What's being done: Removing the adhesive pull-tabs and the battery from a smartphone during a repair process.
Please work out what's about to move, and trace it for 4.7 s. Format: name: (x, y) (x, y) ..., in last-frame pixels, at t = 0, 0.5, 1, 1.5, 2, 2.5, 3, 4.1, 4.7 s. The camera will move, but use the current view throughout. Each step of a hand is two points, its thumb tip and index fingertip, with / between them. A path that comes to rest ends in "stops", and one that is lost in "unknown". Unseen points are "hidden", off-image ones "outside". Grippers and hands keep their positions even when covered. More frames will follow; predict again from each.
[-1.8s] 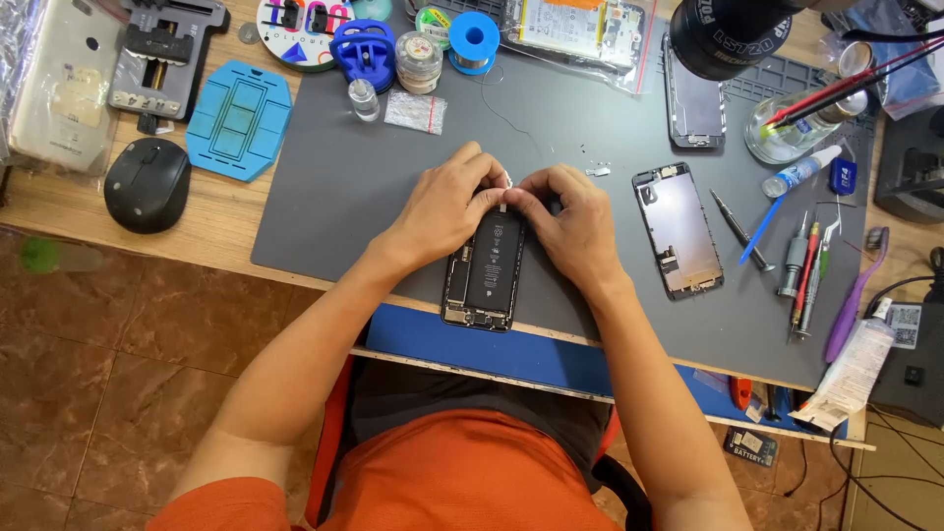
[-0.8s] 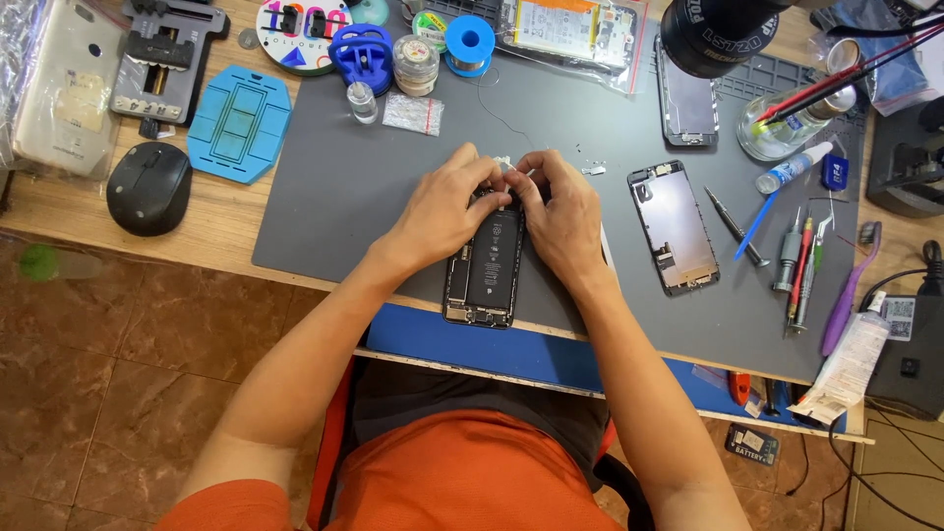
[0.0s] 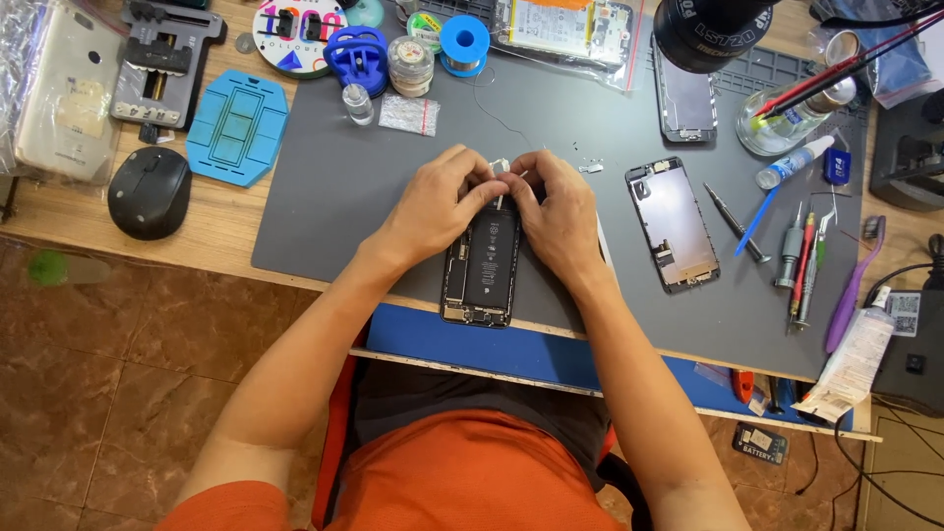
white adhesive pull-tab strip: (500, 170) (497, 172) (503, 170) (512, 155) (500, 123) (472, 157) (457, 149) (478, 161) (488, 196)
metal pry tool: (602, 243) (602, 243) (602, 243) (602, 243) (602, 243) hidden hidden (571, 213) (516, 241)
left hand: (502, 184)/(489, 181) (504, 176)/(498, 176) (493, 175)/(492, 183) (489, 174)/(485, 119) (449, 139)/(469, 125) (446, 133)/(448, 118) (459, 145)/(459, 135) (484, 159)/(510, 149) (521, 214)/(508, 198)
right hand: (501, 173)/(513, 172) (488, 200)/(511, 184) (506, 171)/(515, 174) (509, 149)/(520, 153) (562, 112)/(562, 121) (501, 164)/(499, 168) (503, 167)/(497, 157) (591, 220)/(590, 228) (502, 241)/(510, 241)

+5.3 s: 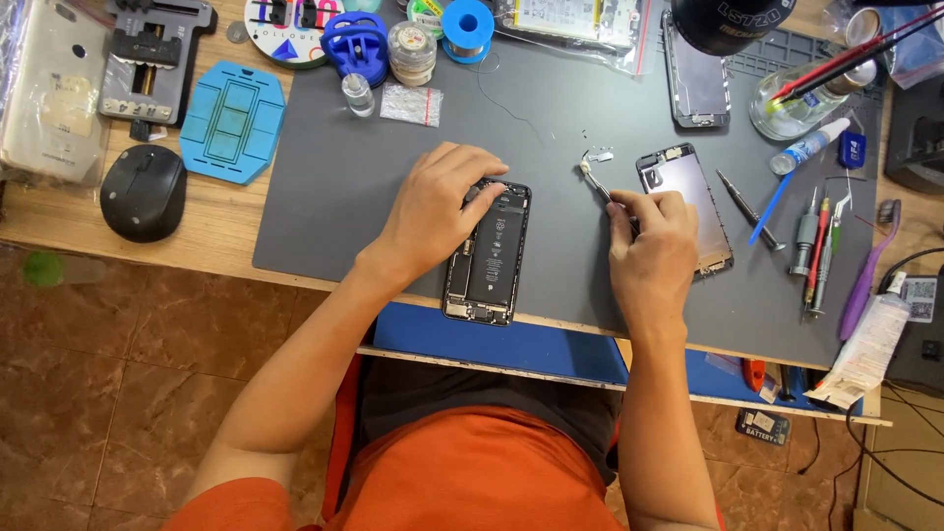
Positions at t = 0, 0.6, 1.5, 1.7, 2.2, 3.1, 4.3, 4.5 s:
opened black smartphone with battery: (487, 252) (486, 253) (500, 246) (498, 241) (503, 238) (501, 237) stops
metal pry tool: (609, 201) (626, 221) stops
left hand: (499, 189)/(506, 174) (500, 266)/(473, 181) (520, 247)/(494, 136) (506, 227)/(501, 144) (485, 214)/(509, 152) (484, 210)/(507, 149) (475, 206)/(497, 144) (477, 205)/(500, 144)
right hand: (616, 207)/(617, 199) (509, 244)/(531, 222) (540, 214)/(545, 205) (543, 201)/(542, 191) (531, 196)/(532, 198) (529, 191)/(531, 197) stops

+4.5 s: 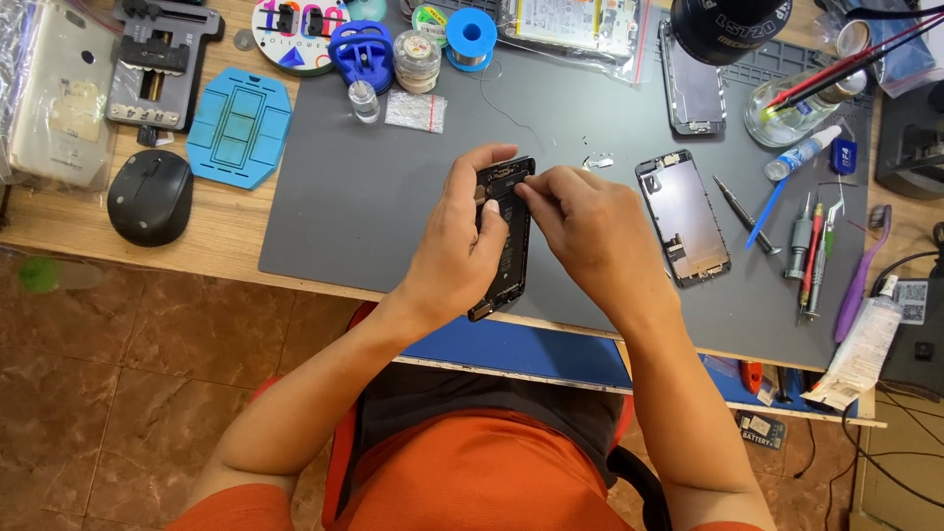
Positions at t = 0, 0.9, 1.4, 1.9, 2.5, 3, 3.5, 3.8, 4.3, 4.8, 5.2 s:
opened black smartphone with battery: (501, 237) (513, 222) (515, 235) (510, 244) stops
left hand: (485, 209)/(508, 149) (490, 163)/(498, 154) (505, 169)/(495, 185) (503, 179)/(496, 184) (502, 181)/(505, 184) (507, 187)/(496, 189) (501, 185)/(493, 190) (495, 182)/(495, 185) (497, 182)/(500, 189) (505, 186)/(500, 190) (509, 184)/(511, 186)
right hand: (530, 191)/(535, 196) (531, 233)/(531, 213) (528, 249)/(530, 226) (522, 259)/(525, 235) (513, 255)/(517, 237) (512, 257)/(515, 235) (510, 259)/(514, 237) (507, 253)/(510, 235) (508, 255)/(509, 235) (513, 257)/(516, 236) (521, 256)/(541, 213)

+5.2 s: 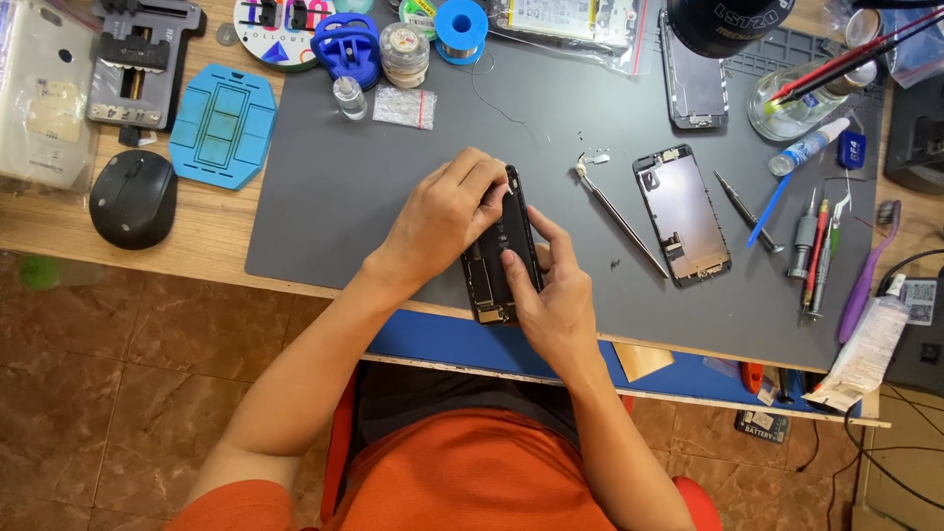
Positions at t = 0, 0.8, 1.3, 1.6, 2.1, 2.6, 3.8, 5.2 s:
opened black smartphone with battery: (497, 245) (486, 244) (487, 244) (485, 243) (488, 240) (486, 239) (493, 211) (448, 211)
metal pry tool: (622, 224) (622, 224) (622, 224) (622, 224) (622, 224) (622, 224) (622, 224) (572, 409)
left hand: (499, 184)/(500, 186) (507, 181)/(507, 180) (506, 176)/(512, 145) (500, 176)/(507, 159) (471, 157)/(485, 145) (497, 249)/(455, 158) (497, 209)/(496, 127) (528, 421)/(489, 438)
right hand: (511, 258)/(532, 214) (517, 195)/(520, 181) (514, 182)/(515, 179) (525, 166)/(521, 163) (591, 169)/(573, 203) (546, 189)/(553, 189) (538, 229)/(530, 216) (589, 406)/(616, 367)

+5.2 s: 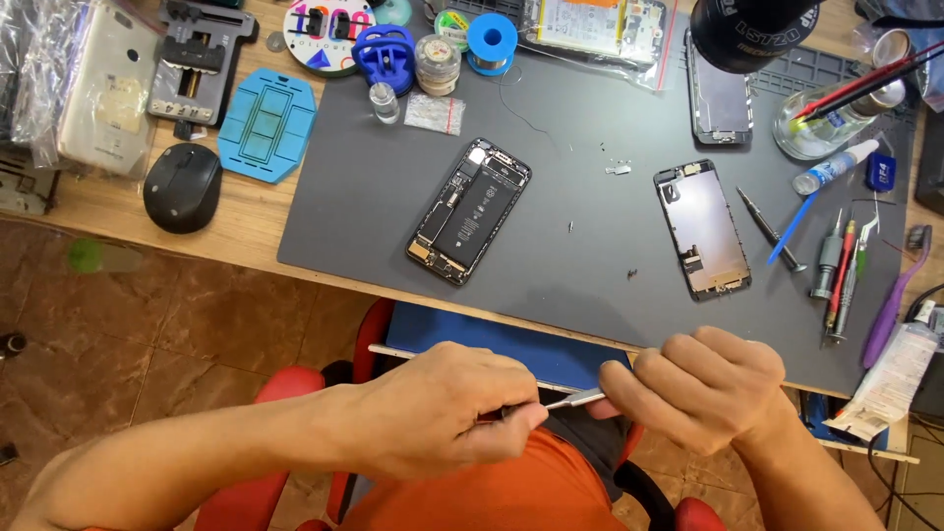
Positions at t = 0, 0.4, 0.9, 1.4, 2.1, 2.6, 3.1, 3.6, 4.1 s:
opened black smartphone with battery: (469, 211) (469, 211) (469, 211) (476, 208) (507, 205) (506, 217) (453, 175) (413, 172) (424, 177)
metal pry tool: (575, 400) (674, 225) (617, 227) (597, 237) (692, 242) (700, 271) (600, 214) (558, 239) (477, 264)
left hand: (533, 414)/(494, 428) (406, 185)/(430, 163) (381, 137)/(396, 121) (496, 263)/(434, 186) (506, 236)/(470, 211) (501, 244)/(462, 220) (465, 190)/(464, 161) (434, 194)/(433, 150) (423, 184)/(450, 152)
right hand: (595, 405)/(624, 370) (679, 224)/(675, 213) (610, 228)/(611, 215) (590, 240)/(593, 230) (673, 250)/(665, 229) (637, 247)/(623, 221) (596, 220)/(590, 217) (573, 248)/(554, 226) (526, 267)/(482, 254)

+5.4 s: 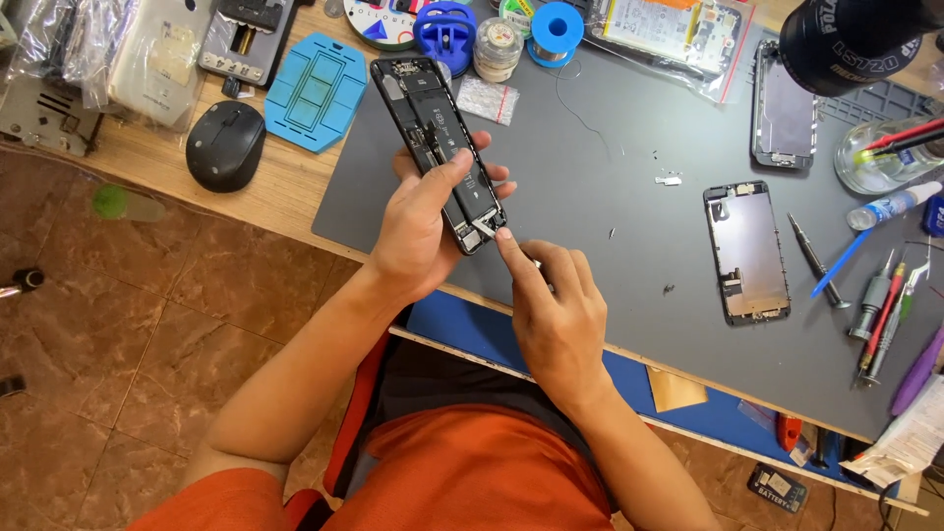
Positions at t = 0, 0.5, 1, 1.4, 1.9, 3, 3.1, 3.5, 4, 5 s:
opened black smartphone with battery: (438, 155) (439, 161) (440, 167) (416, 155) (468, 189) (484, 191) (488, 194) (495, 198) stops
metal pry tool: (504, 240) (517, 219) (518, 219) (571, 219) (602, 230) stops
left hand: (464, 154)/(439, 148) (483, 180)/(473, 148) (484, 202)/(469, 140) (457, 181)/(430, 120) (498, 241)/(484, 142) (505, 226)/(493, 147) (508, 232)/(496, 147) (510, 241)/(498, 148) (509, 242)/(504, 142) (504, 159)/(553, 186)
right hand: (532, 258)/(503, 233) (539, 248)/(513, 221) (539, 241)/(516, 219) (581, 232)/(567, 216) (511, 245)/(525, 194) (526, 238)/(521, 221) (516, 234)/(516, 211) (516, 238)/(518, 216) (531, 234)/(527, 232) (530, 238)/(553, 201)

